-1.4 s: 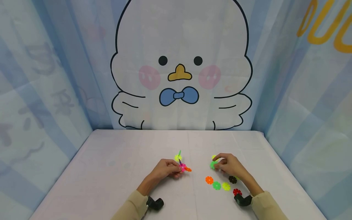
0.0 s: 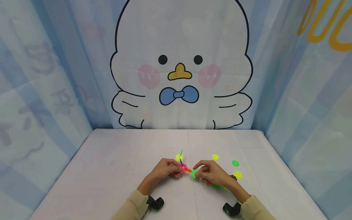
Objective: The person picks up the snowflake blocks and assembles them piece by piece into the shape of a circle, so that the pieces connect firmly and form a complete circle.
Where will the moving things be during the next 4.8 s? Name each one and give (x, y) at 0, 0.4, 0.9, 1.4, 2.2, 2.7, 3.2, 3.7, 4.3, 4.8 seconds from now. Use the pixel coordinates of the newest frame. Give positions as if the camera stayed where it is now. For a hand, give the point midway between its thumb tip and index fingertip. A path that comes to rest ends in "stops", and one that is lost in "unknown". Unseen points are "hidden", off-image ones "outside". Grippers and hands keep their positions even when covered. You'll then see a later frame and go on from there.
green snowflake block: (195, 174) (194, 174) (193, 174) (192, 175) (190, 174) (188, 173) (186, 171) stops
right hand: (195, 172) (195, 171) (194, 172) (193, 173) (193, 172) (191, 170) (210, 159) (216, 156) (216, 156) (214, 157)

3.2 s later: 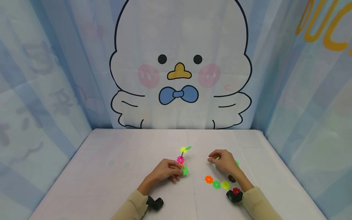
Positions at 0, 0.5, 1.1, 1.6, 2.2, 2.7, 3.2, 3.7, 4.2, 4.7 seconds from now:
yellow snowflake block: (217, 158) (215, 156) (215, 156) (213, 158) (198, 166) (191, 172) (189, 172) stops
right hand: (209, 159) (216, 156) (215, 156) (214, 157) (199, 165) (193, 170) (192, 169) (191, 170) stops

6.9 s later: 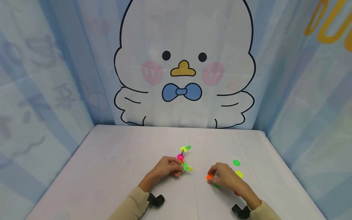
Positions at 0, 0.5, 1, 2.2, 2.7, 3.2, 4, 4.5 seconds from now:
orange snowflake block: (210, 177) (210, 177) (209, 176) (197, 171) (195, 172) (195, 171) (192, 171) (191, 173)
right hand: (208, 178) (209, 178) (207, 177) (195, 170) stops

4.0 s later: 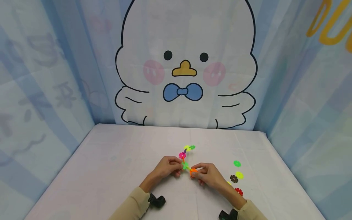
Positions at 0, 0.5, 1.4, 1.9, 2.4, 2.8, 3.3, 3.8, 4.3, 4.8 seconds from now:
green snowflake block: (185, 166) (185, 165) (183, 159) stops
green snowflake block: (218, 186) (218, 186) (218, 186) (218, 186) (218, 185) (218, 183) (218, 182) (215, 179) (204, 171) (195, 170)
right hand: (192, 170) (194, 171) (191, 168) (201, 171) (217, 182) (218, 184) (217, 182) (214, 178) (205, 170) (196, 169)

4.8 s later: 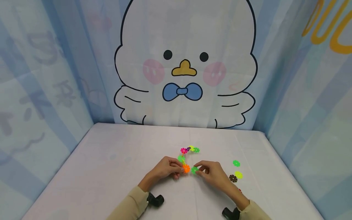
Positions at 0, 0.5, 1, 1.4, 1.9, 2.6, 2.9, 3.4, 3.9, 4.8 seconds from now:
right hand: (195, 169) (193, 169) (192, 169) (192, 169) (191, 169) (199, 166) (216, 164) (236, 159) stops

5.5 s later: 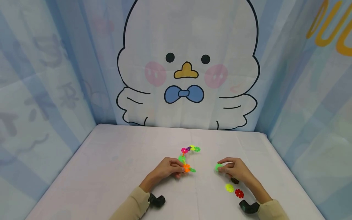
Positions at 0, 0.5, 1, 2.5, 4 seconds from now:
multicolored snowflake block chain: (185, 150) (185, 150) (185, 150) (188, 150) (187, 143)
green snowflake block: (182, 159) (182, 159) (182, 159) (184, 157) (178, 146)
yellow snowflake block: (184, 163) (185, 163) (185, 163) (185, 162) (177, 150)
orange snowflake block: (187, 168) (187, 168) (187, 168) (186, 166) (176, 155)
green snowflake block: (193, 170) (193, 170) (193, 170) (192, 170) (179, 160)
green snowflake block: (219, 167) (204, 170) (199, 172) (196, 173) (181, 163)
right hand: (218, 165) (204, 168) (200, 170) (197, 169) (205, 167)

